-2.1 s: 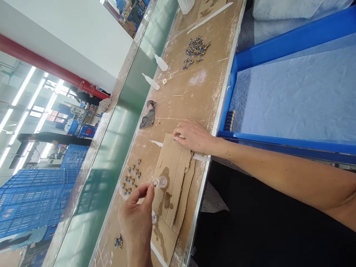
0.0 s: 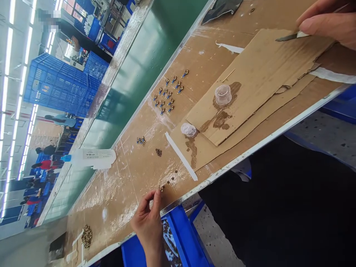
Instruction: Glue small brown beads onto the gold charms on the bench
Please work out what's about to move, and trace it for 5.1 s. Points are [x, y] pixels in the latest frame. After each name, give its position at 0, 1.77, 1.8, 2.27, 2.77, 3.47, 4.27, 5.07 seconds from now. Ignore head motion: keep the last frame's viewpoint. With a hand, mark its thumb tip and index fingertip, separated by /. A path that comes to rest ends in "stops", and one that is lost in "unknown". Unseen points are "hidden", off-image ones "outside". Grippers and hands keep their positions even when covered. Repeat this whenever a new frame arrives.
gold charm: [161, 190] [163, 186] [163, 186] [164, 185] [174, 203] [212, 222] [216, 224] [213, 222]
left hand: [160, 192]/[156, 192] [163, 187]/[163, 190] [163, 187]/[163, 190] [162, 187]/[161, 190] [174, 214]/[171, 210] [204, 228]/[209, 228] [211, 230]/[217, 235] [210, 229]/[213, 233]

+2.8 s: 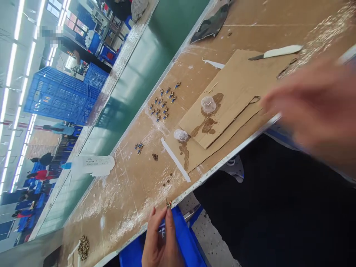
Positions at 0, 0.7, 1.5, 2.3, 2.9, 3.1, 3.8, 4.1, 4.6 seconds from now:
gold charm: [169, 205] [200, 219] [203, 219] [201, 219] [203, 218] [201, 217] [197, 215] [198, 216] [206, 223]
left hand: [168, 214]/[165, 211] [195, 225]/[199, 225] [200, 226]/[204, 229] [199, 225]/[201, 228] [200, 225]/[204, 230] [200, 224]/[203, 227] [194, 225]/[194, 216] [196, 227]/[196, 226] [202, 233]/[210, 237]
right hand: [239, 137]/[230, 135] [207, 218]/[202, 217] [210, 219]/[206, 218] [207, 215]/[204, 215] [207, 218]/[204, 216] [206, 216]/[204, 215] [200, 215]/[198, 212] [202, 216]/[198, 214] [209, 221]/[201, 219]

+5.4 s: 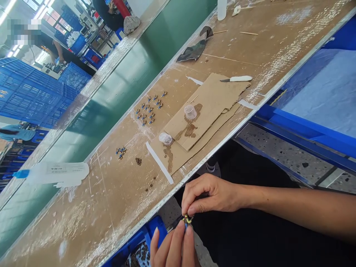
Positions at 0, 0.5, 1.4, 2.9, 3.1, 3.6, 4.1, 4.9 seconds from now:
white-handled craft knife: [237, 79] [237, 79] [237, 79] [237, 79] [237, 79] [237, 79] [237, 79] [227, 81]
gold charm: [187, 220] [187, 221] [136, 228] [114, 246] [128, 242] [157, 229] [163, 212] [162, 195]
left hand: [183, 230]/[191, 233] [182, 230]/[190, 236] [139, 235]/[133, 233] [115, 254]/[110, 256] [129, 246]/[126, 249] [157, 233]/[158, 227] [164, 219]/[162, 212] [162, 203]/[159, 197]
right hand: [189, 215]/[183, 216] [190, 214]/[185, 216] [133, 227]/[137, 223] [118, 204]/[121, 205] [125, 238]/[125, 232] [154, 240]/[158, 230] [161, 218]/[165, 215] [215, 80]/[218, 86]

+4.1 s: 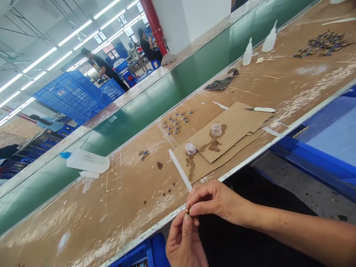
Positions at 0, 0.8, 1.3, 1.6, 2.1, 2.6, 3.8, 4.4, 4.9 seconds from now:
white-handled craft knife: [261, 109] [252, 108] [257, 100] [257, 108] [244, 208] [248, 216] stops
gold charm: [188, 212] [187, 196] [201, 202] [209, 206] [225, 212] [233, 223] [229, 225] [230, 224] [227, 221]
left hand: [189, 218]/[183, 214] [189, 202]/[182, 199] unknown
right hand: [190, 213]/[190, 215] [243, 106]/[244, 111] [249, 103]/[252, 101] [255, 105]/[259, 107] [236, 216]/[237, 227] [244, 225]/[249, 241] [245, 222]/[251, 242] [245, 225]/[251, 242] [241, 220]/[246, 237]

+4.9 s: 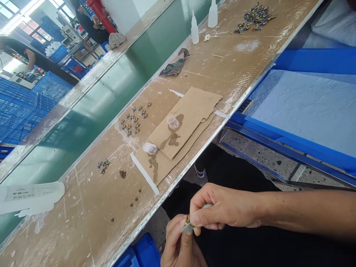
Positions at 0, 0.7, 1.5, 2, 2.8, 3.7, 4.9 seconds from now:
white-handled craft knife: [201, 211] [197, 217] [189, 198] [192, 217] [194, 227] [185, 197] [191, 207]
gold charm: [187, 220] [184, 219] [183, 223] [183, 222] [184, 226] [176, 222] [177, 228]
left hand: [188, 226]/[182, 226] [183, 223]/[179, 224] [185, 227]/[178, 225] [186, 224]/[180, 225] [184, 229]/[182, 230] [175, 226]/[170, 224] [180, 229]/[175, 233]
right hand: [189, 226]/[200, 235] [188, 222]/[197, 232] [184, 202]/[192, 212] [187, 220]/[196, 231] [189, 229]/[197, 240] [176, 205]/[177, 210] [180, 233]/[179, 226]

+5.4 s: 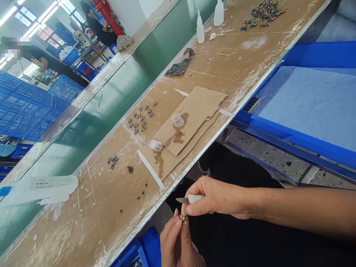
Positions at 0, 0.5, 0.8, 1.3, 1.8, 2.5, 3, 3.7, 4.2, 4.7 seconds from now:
white-handled craft knife: [193, 199] [188, 217] [189, 219] [198, 160] [206, 123] [213, 90] stops
gold charm: [182, 218] [178, 216] [179, 219] [165, 219] [141, 173] [158, 155] [183, 154] [185, 150] [182, 155] [182, 153]
left hand: [186, 220]/[181, 223] [179, 221]/[173, 222] [181, 223]/[175, 225] [166, 222]/[159, 223] [143, 179]/[136, 175] [159, 157]/[149, 157] [184, 163]/[181, 163] [184, 159]/[186, 154] [179, 163]/[168, 161] [182, 160]/[174, 160]
right hand: [183, 217]/[202, 213] [185, 218]/[196, 230] [188, 221]/[198, 233] [194, 162]/[196, 168] unknown

